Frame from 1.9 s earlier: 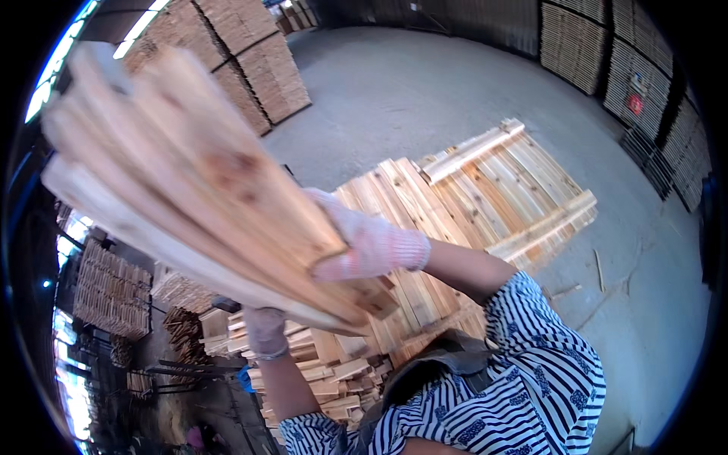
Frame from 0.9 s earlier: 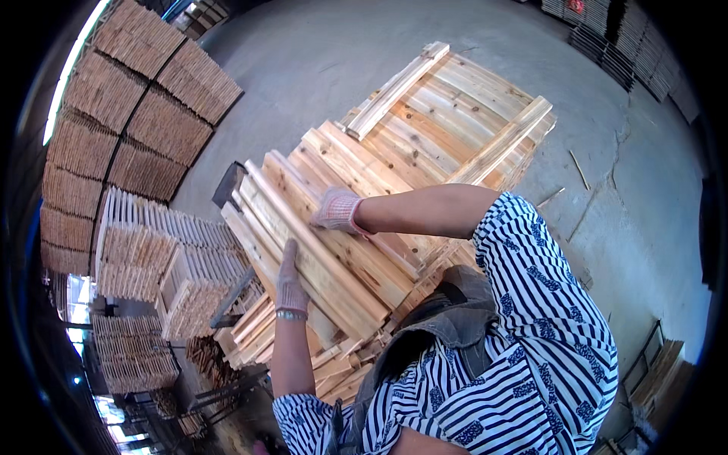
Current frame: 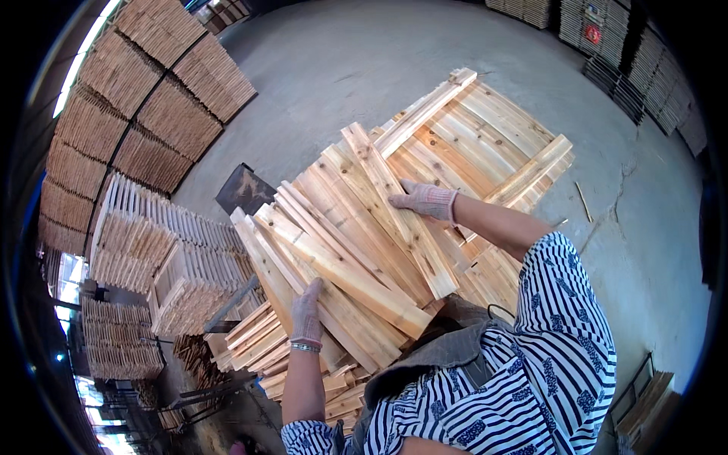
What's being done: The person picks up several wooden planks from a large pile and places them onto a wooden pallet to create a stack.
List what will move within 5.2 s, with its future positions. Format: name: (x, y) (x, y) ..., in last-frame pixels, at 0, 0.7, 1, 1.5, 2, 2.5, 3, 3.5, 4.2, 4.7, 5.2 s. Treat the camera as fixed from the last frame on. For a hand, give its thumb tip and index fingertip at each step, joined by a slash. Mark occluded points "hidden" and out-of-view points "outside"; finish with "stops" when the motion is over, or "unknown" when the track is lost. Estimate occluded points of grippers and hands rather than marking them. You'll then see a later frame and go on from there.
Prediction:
bundle of pale wooden planks: (330, 284) (330, 283) (333, 283) (332, 289) (336, 283) (337, 275) (377, 243) (346, 252) (364, 247) stops
knotty wooden plank: (400, 210) (436, 179) (423, 189) (433, 192) (426, 184) (426, 184) (426, 184) hidden hidden hidden hidden
yellowish wooden plank: hidden hidden hidden hidden hidden hidden hidden (449, 166) (449, 178) (448, 176) (438, 185)
left hand: (315, 281)/(316, 279) (315, 279)/(320, 277) (312, 282)/(317, 281) (314, 286)/(316, 284) (317, 279)/(322, 275) (315, 264)/(324, 261) (348, 230)/(359, 223) (333, 234)/(335, 230) (359, 234)/(349, 230) (359, 233)/(354, 231) (354, 232)/(348, 229)
right hand: (387, 202)/(391, 194) (423, 173)/(410, 147) (413, 178)/(412, 160) (419, 176)/(425, 159) (382, 198)/(390, 169) (319, 276)/(336, 217) (388, 207)/(369, 223) (433, 179)/(431, 141) (446, 171)/(446, 162) (437, 171)/(431, 166) (415, 179)/(417, 147)

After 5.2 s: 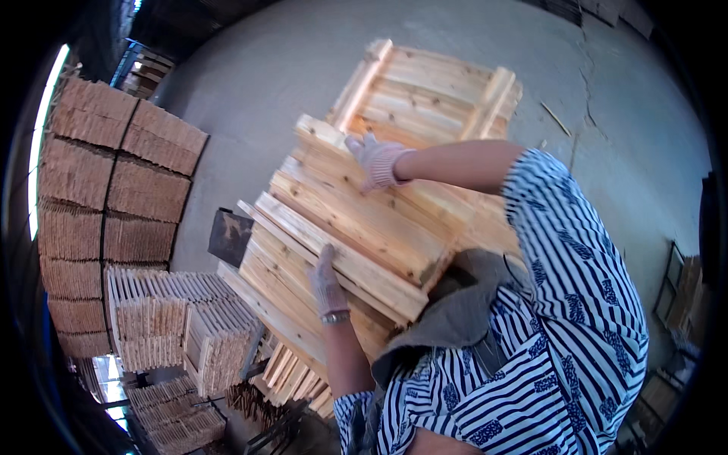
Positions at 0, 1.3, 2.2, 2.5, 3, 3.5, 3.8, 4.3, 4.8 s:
bundle of pale wooden planks: (339, 257) (346, 202) (333, 250) (335, 254) (355, 149) (416, 82) hidden hidden hidden
yellowish wooden plank: (384, 173) (408, 133) hidden hidden hidden hidden hidden hidden hidden
pale wooden plank: hidden hidden (399, 138) (410, 131) (408, 119) stops
left hand: (324, 248)/(320, 246) (346, 217)/(335, 205) (331, 238)/(335, 232) (328, 239)/(331, 236) (342, 160)/(357, 155) (411, 221)/(379, 213) (415, 243)/(394, 228) (397, 389)/(395, 379) (383, 377)/(385, 369)
right hand: (361, 175)/(353, 141) (333, 181)/(340, 172) (386, 139)/(376, 109) (390, 119)/(389, 105) (373, 154)/(365, 131) (444, 98)/(434, 88) (381, 142)/(366, 127) (312, 423)/(316, 407) (374, 330)/(372, 314)

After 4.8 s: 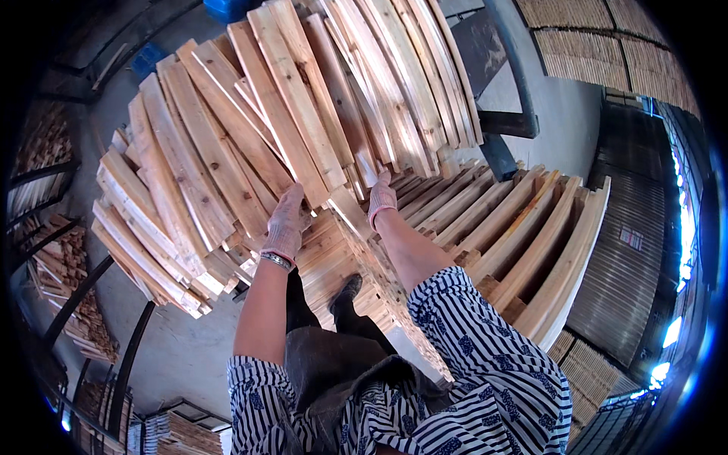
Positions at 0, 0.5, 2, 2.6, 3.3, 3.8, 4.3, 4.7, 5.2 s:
bundle of reddish wooden planks: (298, 102) (284, 115) (286, 225) (499, 156) (622, 297) (581, 357) (519, 313) (516, 307) (513, 303)
pair of knotty wooden planks: hidden hidden hidden hidden hidden (579, 380) (522, 363) (528, 375) (525, 368)
left hand: (298, 188)/(304, 188) (309, 196)/(297, 180) (276, 243)/(265, 226) (551, 423)/(520, 314) (571, 361)/(587, 344) (592, 373)/(590, 364) (545, 321)/(541, 309) (541, 321)/(537, 307) (541, 321)/(537, 305)
right hand: (363, 188)/(377, 188) (369, 191)/(360, 196) (302, 245)/(303, 233) (551, 400)/(591, 278) (574, 401)/(599, 363) (583, 386)/(583, 363) (523, 365)/(536, 360) (533, 381)/(534, 367) (532, 369)/(530, 361)

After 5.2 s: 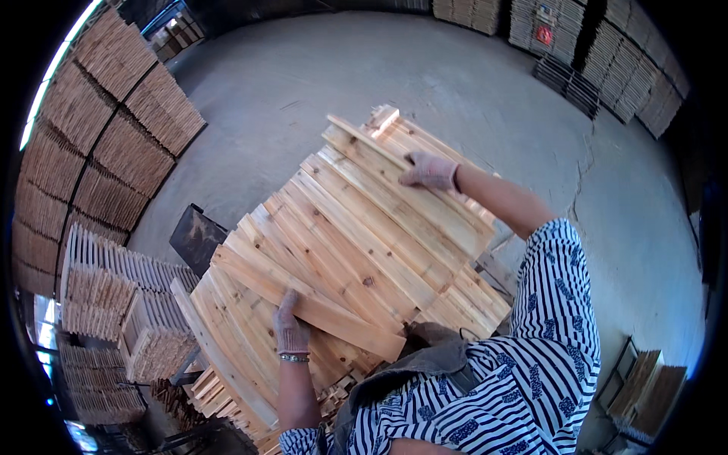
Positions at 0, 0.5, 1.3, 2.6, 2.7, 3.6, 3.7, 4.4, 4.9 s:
bundle of reddish wooden planks: (307, 303) (307, 303) (303, 306) (409, 158) (437, 141) hidden hidden hidden hidden
pair of knotty wooden planks: (409, 180) (405, 186) (424, 167) (396, 127) stops
left hand: (292, 294)/(289, 288) (289, 290)/(292, 285) (284, 298)/(288, 292) (338, 249)/(316, 232) (332, 279)/(308, 259) (358, 379)/(354, 345) (312, 438)/(320, 408) (339, 446)/(341, 437) (342, 437)/(343, 430)
right hand: (399, 180)/(402, 161) (401, 184)/(401, 157) (402, 167)/(408, 152) (413, 165)/(413, 153) (438, 141)/(440, 131) (270, 290)/(255, 277) (228, 358)/(214, 345) (248, 374)/(222, 360) (243, 362)/(223, 354)

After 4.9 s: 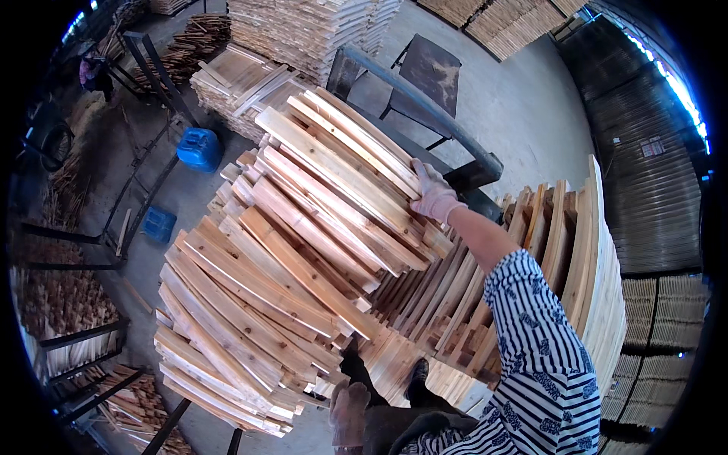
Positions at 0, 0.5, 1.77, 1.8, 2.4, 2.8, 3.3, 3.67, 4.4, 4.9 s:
small bundle of wooden planks: (373, 148) (357, 222) hidden (699, 281) (616, 333) (616, 337) (614, 346) (607, 347) (602, 349) (594, 365)
left hand: (341, 391)/(345, 382) (323, 312)/(326, 301) (684, 300)/(694, 273) (684, 298)/(687, 273) (602, 299)/(609, 268) (603, 296)/(610, 268) (603, 302)/(611, 276) (605, 294)/(608, 269) (524, 203)/(501, 200) (566, 233)/(549, 182)
right hand: (414, 203)/(416, 162) (358, 282)/(374, 248) (689, 331)/(695, 298) (687, 326)/(690, 295) (627, 340)/(623, 323) (622, 349)/(627, 328) (622, 351)/(621, 346) (622, 347)/(611, 345) (619, 352)/(607, 354) (605, 355)/(614, 343)

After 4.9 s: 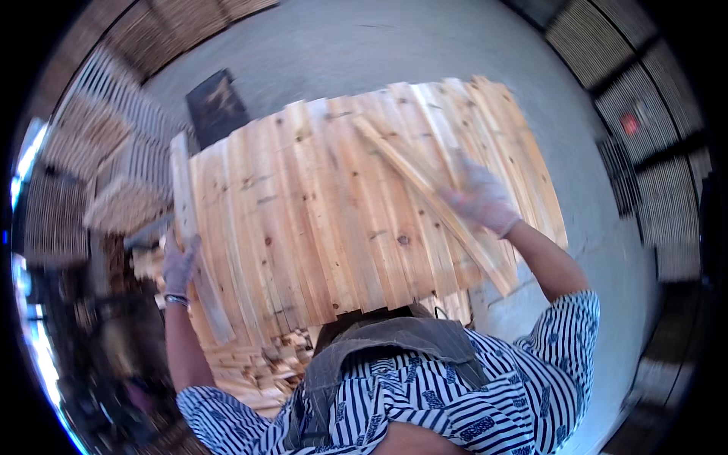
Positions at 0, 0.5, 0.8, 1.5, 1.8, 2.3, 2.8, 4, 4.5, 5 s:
thick narrow wooden plank: (438, 202) (519, 261) (505, 301) (486, 267) (487, 282) (450, 301) (427, 302) (392, 256) (408, 256) (365, 269)
thin greyish wooden plank: (193, 239) (203, 283) (208, 267) (212, 266) (212, 261) (216, 281) (214, 297) (287, 377) (282, 366) (288, 367)
left hand: (200, 238)/(177, 227) (201, 230)/(182, 227) (198, 227)/(183, 225) (197, 225)/(185, 220) (199, 225)/(183, 220) (203, 233)/(189, 230) (208, 240)/(191, 224) (277, 332)/(293, 318) (301, 317)/(293, 315) (291, 323)/(300, 311)
right hand: (452, 188)/(465, 154) (514, 255)/(539, 234) (522, 289)/(532, 290) (499, 264)/(509, 267) (505, 271)/(512, 273) (475, 291)/(487, 290) (455, 291)/(472, 295) (394, 301)/(403, 234) (412, 291)/(414, 233) (377, 302)/(372, 242)

